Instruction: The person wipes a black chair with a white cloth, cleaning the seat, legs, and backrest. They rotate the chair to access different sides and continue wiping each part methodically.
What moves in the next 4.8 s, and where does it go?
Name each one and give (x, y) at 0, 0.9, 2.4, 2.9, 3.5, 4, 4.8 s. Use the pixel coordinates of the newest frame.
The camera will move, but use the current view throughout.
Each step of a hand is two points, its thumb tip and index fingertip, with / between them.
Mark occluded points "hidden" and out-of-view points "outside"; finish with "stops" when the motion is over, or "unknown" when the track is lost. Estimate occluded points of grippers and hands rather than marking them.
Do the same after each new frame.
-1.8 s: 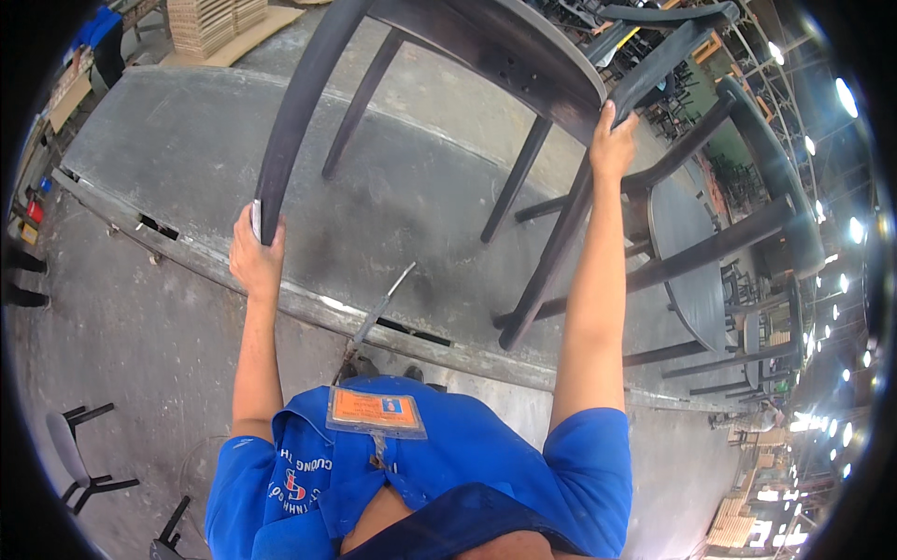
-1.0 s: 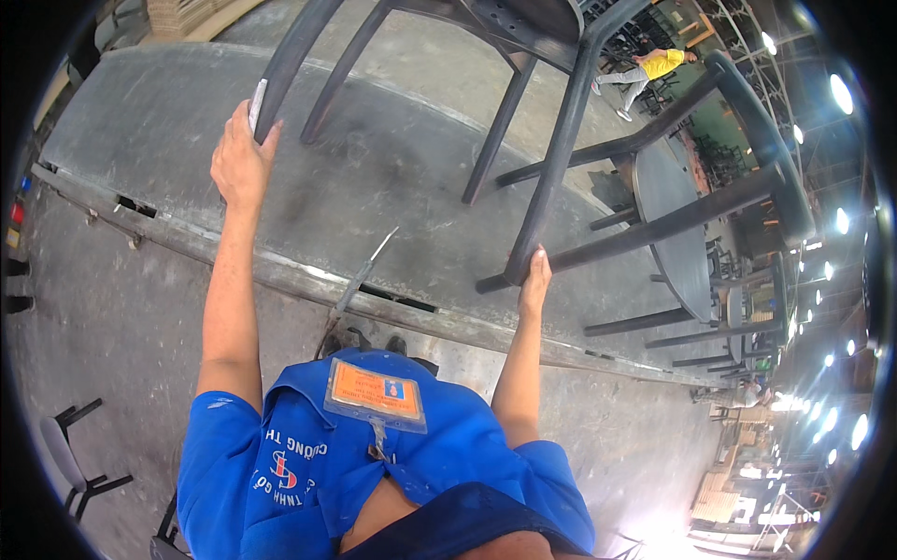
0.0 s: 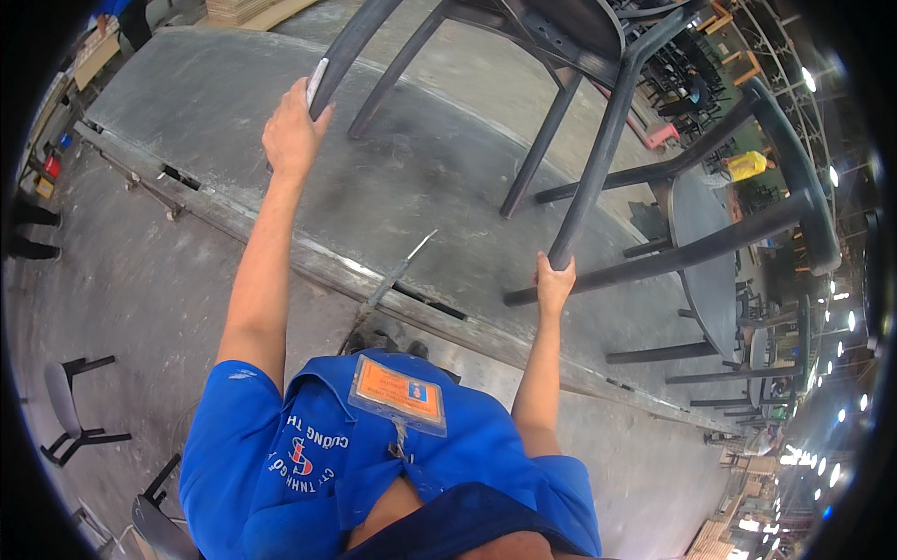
black wooden chair with chalk marks: (547, 31) (493, 25) outside outside outside outside (502, 26)
folded white cloth: (317, 81) (451, 257) (340, 186) (281, 130) (474, 157) (507, 189) (418, 272)
left hand: (329, 106)/(304, 80) (462, 276)/(450, 255) (343, 196)/(333, 183) (320, 141)/(298, 136) (475, 158)/(465, 147) (490, 231)/(471, 208) (452, 345)/(422, 320)
right hand: (541, 252)/(555, 254) (471, 314)/(473, 303) (548, 198)/(556, 203) (548, 168)/(556, 172) (532, 166)/(538, 164) (514, 196)/(516, 191) (425, 306)/(432, 273)

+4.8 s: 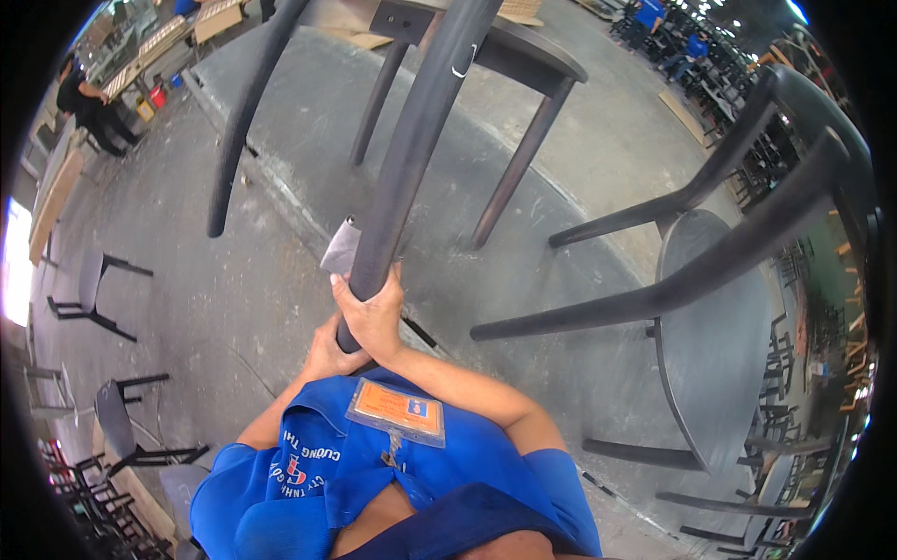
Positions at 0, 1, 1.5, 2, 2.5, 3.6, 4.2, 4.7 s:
black wooden chair with chalk marks: (469, 35) (417, 90) (503, 42) outside outside outside (464, 8) (462, 13)
folded white cloth: (341, 249) (485, 207) (548, 193) (556, 101) (557, 98) (536, 115) (518, 142) (514, 140)
air blow gun with hose: (367, 274) (367, 274) (367, 274) (367, 274) (360, 295) (387, 230) (265, 27) (318, 192)
left hand: (374, 344)/(359, 312) (257, 326)/(245, 323) (291, 199)/(282, 192) (300, 170)/(288, 167) (352, 327)/(344, 315) (388, 272)/(404, 244) (289, 38)/(292, 58) (315, 212)/(326, 211)
right hand: (334, 280)/(359, 257) (488, 199)/(503, 192) (539, 202)/(566, 199) (559, 99)/(570, 108) (562, 93)/(570, 101) (537, 117)/(553, 115) (515, 144)/(540, 141) (513, 149)/(535, 145)

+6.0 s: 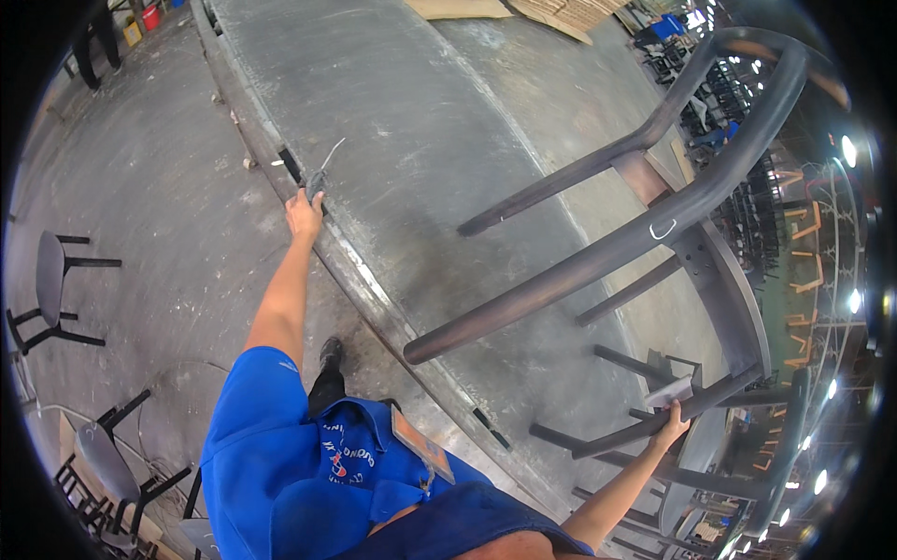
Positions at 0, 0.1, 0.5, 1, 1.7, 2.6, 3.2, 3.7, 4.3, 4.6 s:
black wooden chair with chalk marks: (708, 273) (706, 272) (684, 286) (634, 430) (569, 547) outside outside outside outside outside
folded white cloth: (669, 392) (667, 395) (642, 410) hidden hidden hidden hidden hidden hidden hidden
left hand: (321, 195)/(303, 189) (320, 196)/(299, 188) (487, 134)/(464, 74) (803, 398)/(796, 350) outside outside outside outside outside outside
right hand: (676, 400)/(677, 402) (674, 401)/(675, 404) (643, 418)/(648, 419) (557, 456)/(568, 442) (660, 450)/(650, 447) outside outside outside outside outside

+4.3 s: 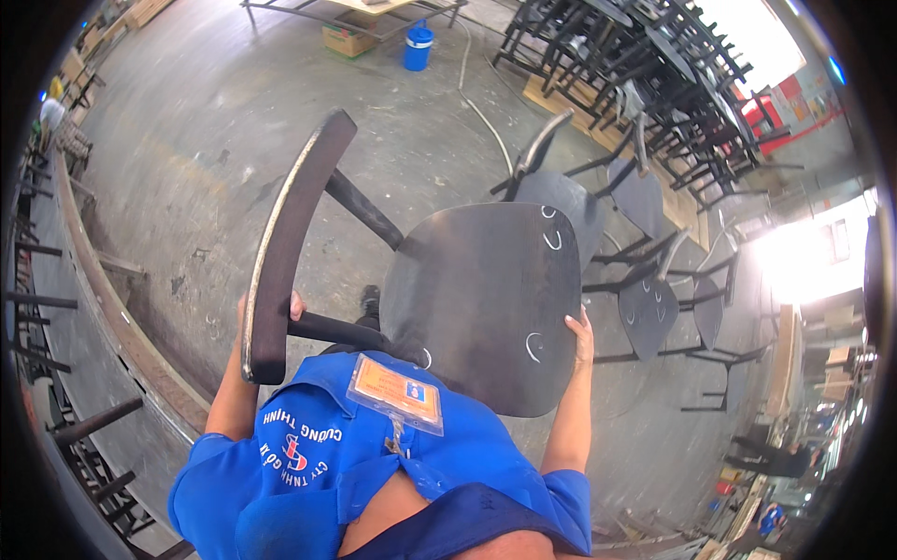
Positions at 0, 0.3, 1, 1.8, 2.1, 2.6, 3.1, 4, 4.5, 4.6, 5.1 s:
black wooden chair with chalk marks: (484, 305) (415, 227) (385, 138) (435, 137) (462, 102) (446, 117) (431, 112) (386, 102) (394, 130) (393, 132) (397, 144)
folded white cloth: hidden hidden hidden (482, 196) (452, 240) (377, 286) (425, 250) (423, 210) (426, 209) (427, 214) hidden
left hand: (254, 280)/(298, 275) (178, 230)/(222, 230) (253, 85)/(268, 95) (412, 79)/(398, 74) (441, 86)/(429, 74) (407, 72)/(407, 70) (373, 74)/(373, 75) (326, 76)/(319, 62) (354, 162)/(336, 149) (357, 166)/(336, 154) (358, 153)/(341, 161)
right hand: (567, 318)/(571, 298) (503, 222)/(507, 205) (446, 129)/(453, 133) (470, 195)/(482, 200) (447, 233)/(452, 242) (375, 280)/(376, 287) (422, 244)/(426, 251) (425, 203)/(430, 212) (424, 191)/(435, 210) (433, 190)/(439, 211) (433, 185)/(423, 194)

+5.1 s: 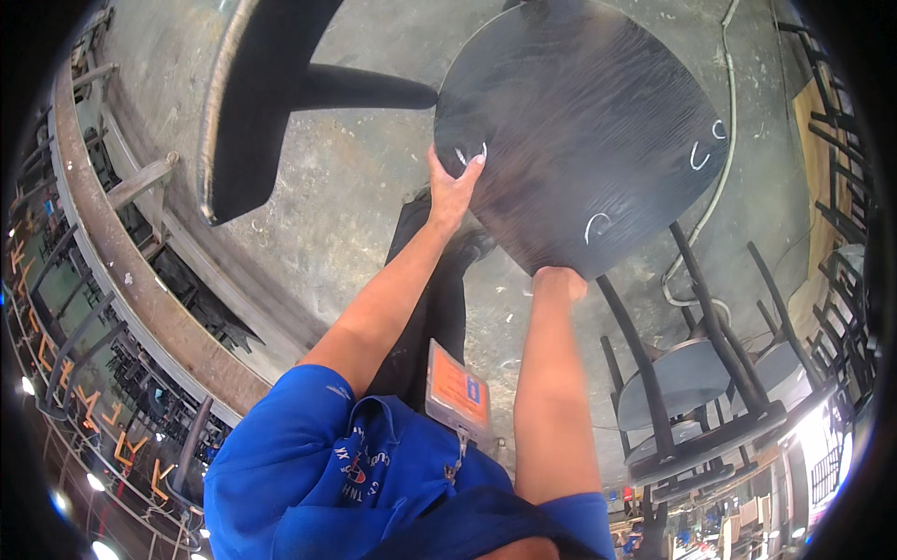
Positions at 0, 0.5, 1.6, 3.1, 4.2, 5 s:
folded white cloth: hidden hidden (492, 127) (493, 135) (468, 172) (440, 184)
left hand: (481, 157)/(443, 140) (475, 152)/(449, 136) (535, 141)/(528, 95) (522, 149)/(516, 111) (473, 197)/(491, 166) (456, 191)/(479, 162)
right hand: (584, 291)/(566, 273) (587, 272)/(573, 258) (591, 281)/(575, 270) (588, 289)/(571, 282) stops

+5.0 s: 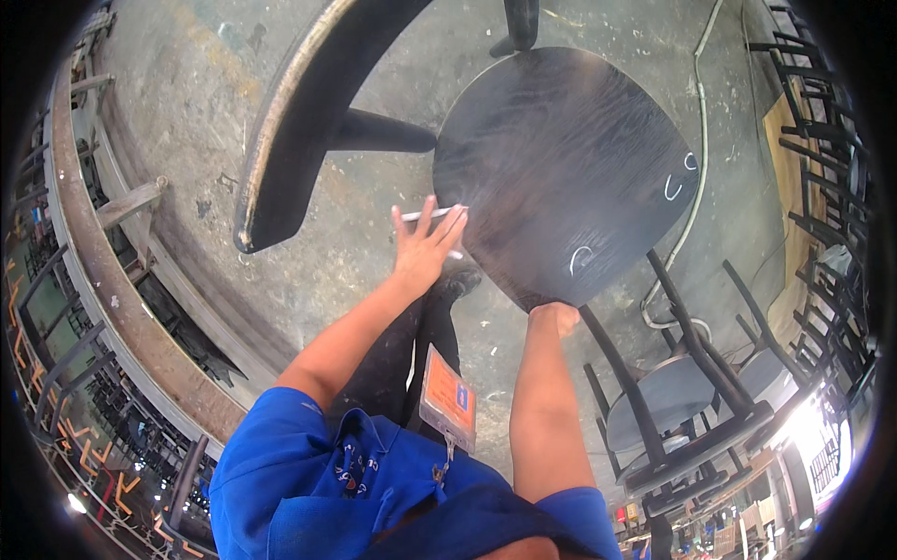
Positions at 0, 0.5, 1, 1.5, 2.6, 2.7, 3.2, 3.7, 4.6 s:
black wooden chair with chalk marks: (563, 175) (562, 176) (563, 176) (562, 177) (624, 213) (624, 209) (599, 194) (630, 229) (630, 229)
folded white cloth: (435, 224) (438, 198) (451, 187) (429, 231) (518, 146) (518, 148) (523, 151) (449, 308) (478, 556)
left hand: (449, 231)/(471, 203) (448, 227)/(467, 196) (451, 214)/(478, 191) (432, 247)/(461, 225) (517, 142)/(533, 113) (515, 145)/(532, 113) (519, 149)/(535, 115) (453, 320)/(449, 307) (479, 559)/(483, 552)
right hand: (578, 318)/(560, 309) (575, 319)/(557, 313) (578, 315)/(559, 309) (559, 311)/(556, 313) (561, 306)/(546, 297) (561, 307)/(546, 296) (559, 302)/(544, 295) (483, 387)/(473, 368) outside

